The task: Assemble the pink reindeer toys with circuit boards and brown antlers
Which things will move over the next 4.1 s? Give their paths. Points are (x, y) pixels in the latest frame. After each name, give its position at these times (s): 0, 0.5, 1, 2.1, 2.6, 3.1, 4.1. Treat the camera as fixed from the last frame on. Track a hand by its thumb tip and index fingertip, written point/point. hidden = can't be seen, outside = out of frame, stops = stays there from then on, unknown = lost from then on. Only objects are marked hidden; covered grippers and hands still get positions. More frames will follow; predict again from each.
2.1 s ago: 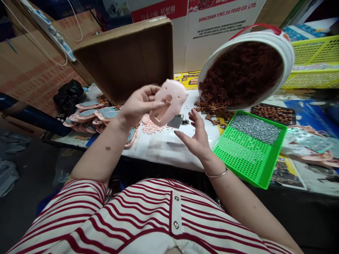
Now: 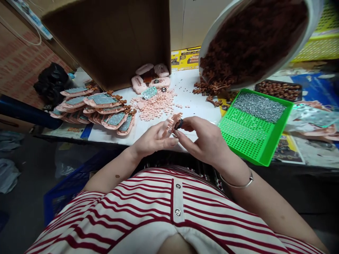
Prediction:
pink plastic toy shell: (171, 127) (169, 133) (171, 131) (172, 137) (162, 130) (164, 140) (171, 149)
green and brown circuit board: (170, 140) (178, 160) (183, 148) (187, 154) (179, 140) (193, 130) (194, 125)
small round black speaker: (179, 124) (177, 124) (183, 121) (174, 124) (158, 116) (166, 127) (175, 135)
left hand: (179, 141)/(183, 119) (173, 131)/(183, 136) (175, 131)/(184, 131) (181, 132)/(180, 127) (165, 114)/(164, 115) (174, 127)/(173, 127) (175, 131)/(181, 135)
right hand: (176, 132)/(179, 129) (182, 129)/(175, 123) (186, 129)/(183, 120) (183, 132)/(171, 120) (176, 149)/(183, 116) (193, 130)/(200, 111) (194, 120)/(195, 116)

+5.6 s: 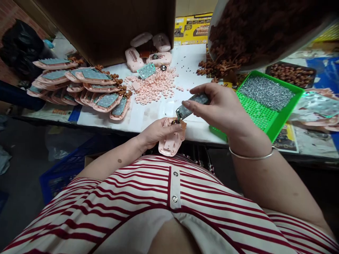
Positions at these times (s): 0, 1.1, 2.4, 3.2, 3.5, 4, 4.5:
pink plastic toy shell: (172, 138) (171, 136) (170, 137) (173, 138) (172, 138) (169, 132) (169, 131)
green and brown circuit board: (192, 106) hidden (186, 110) (188, 119) (189, 124) (173, 131) (172, 131)
small round black speaker: (175, 123) (175, 124) (174, 124) (176, 126) (175, 125) (172, 121) (169, 116)
left hand: (185, 125)/(184, 129) (183, 129)/(183, 128) (176, 126)/(178, 127) (180, 129)/(182, 124) (178, 129)/(180, 123) (176, 124)/(180, 121) (172, 123)/(176, 118)

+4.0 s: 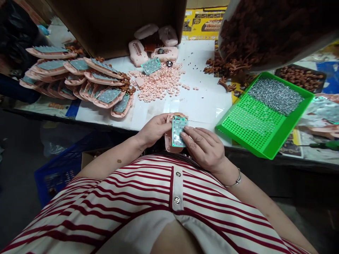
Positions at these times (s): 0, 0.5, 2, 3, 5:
pink plastic toy shell: (175, 133) (175, 131) (171, 129) (183, 124) (207, 122)
green and brown circuit board: (180, 132) (178, 132) (172, 130) (183, 126) (207, 122)
small round black speaker: (179, 121) (176, 116) (172, 115) hidden (213, 110)
gray electric screwdriver: (333, 145) (333, 145) (333, 145) hidden outside
left hand: (183, 125)/(186, 121) (179, 123)/(183, 118) (179, 123)/(178, 118) (189, 125)/(189, 116) (222, 126)/(215, 115)
right hand: (187, 142)/(179, 134) (186, 143)/(179, 135) (181, 142)/(171, 134) (172, 137)/(186, 108) outside

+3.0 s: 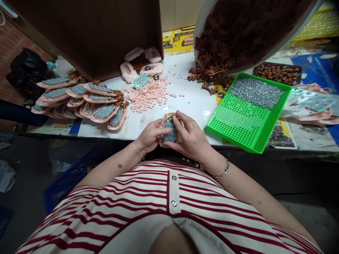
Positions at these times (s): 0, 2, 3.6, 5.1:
pink plastic toy shell: (170, 130) (192, 125) (189, 123) (192, 132)
green and brown circuit board: (170, 131) (192, 125) (189, 123) (192, 132)
gray electric screwdriver: hidden outside hidden (274, 90)
left hand: (174, 130)/(175, 122) (205, 127)/(200, 118) (200, 128)/(200, 114) (200, 134)/(198, 127)
right hand: (164, 143)/(170, 116) outside (325, 74)/(287, 96) (212, 103)/(208, 94)

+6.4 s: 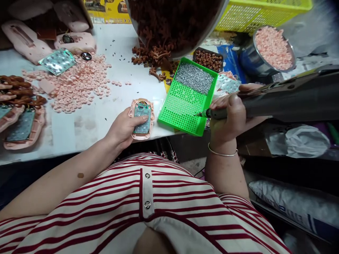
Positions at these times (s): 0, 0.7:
right hand: (237, 95)/(238, 90) (226, 94)/(232, 88)

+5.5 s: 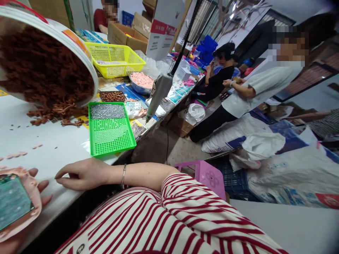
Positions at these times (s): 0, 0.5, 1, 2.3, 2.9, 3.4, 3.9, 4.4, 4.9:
pink plastic toy shell: hidden hidden (11, 208) outside outside outside outside (25, 242) (43, 239)
green and brown circuit board: hidden hidden (8, 208) outside outside outside outside (26, 245) (43, 241)
brown plastic antlers: hidden hidden hidden (73, 130) (56, 187) (42, 192) (34, 196) (29, 198) (46, 197)
right hand: (57, 188)/(56, 184) (56, 192)/(55, 191) (63, 192)/(62, 191) (79, 130)/(83, 128) (70, 179)/(51, 185) (55, 197)/(56, 195) (38, 205)/(50, 192) (32, 207)/(41, 190) (38, 200)/(38, 186)

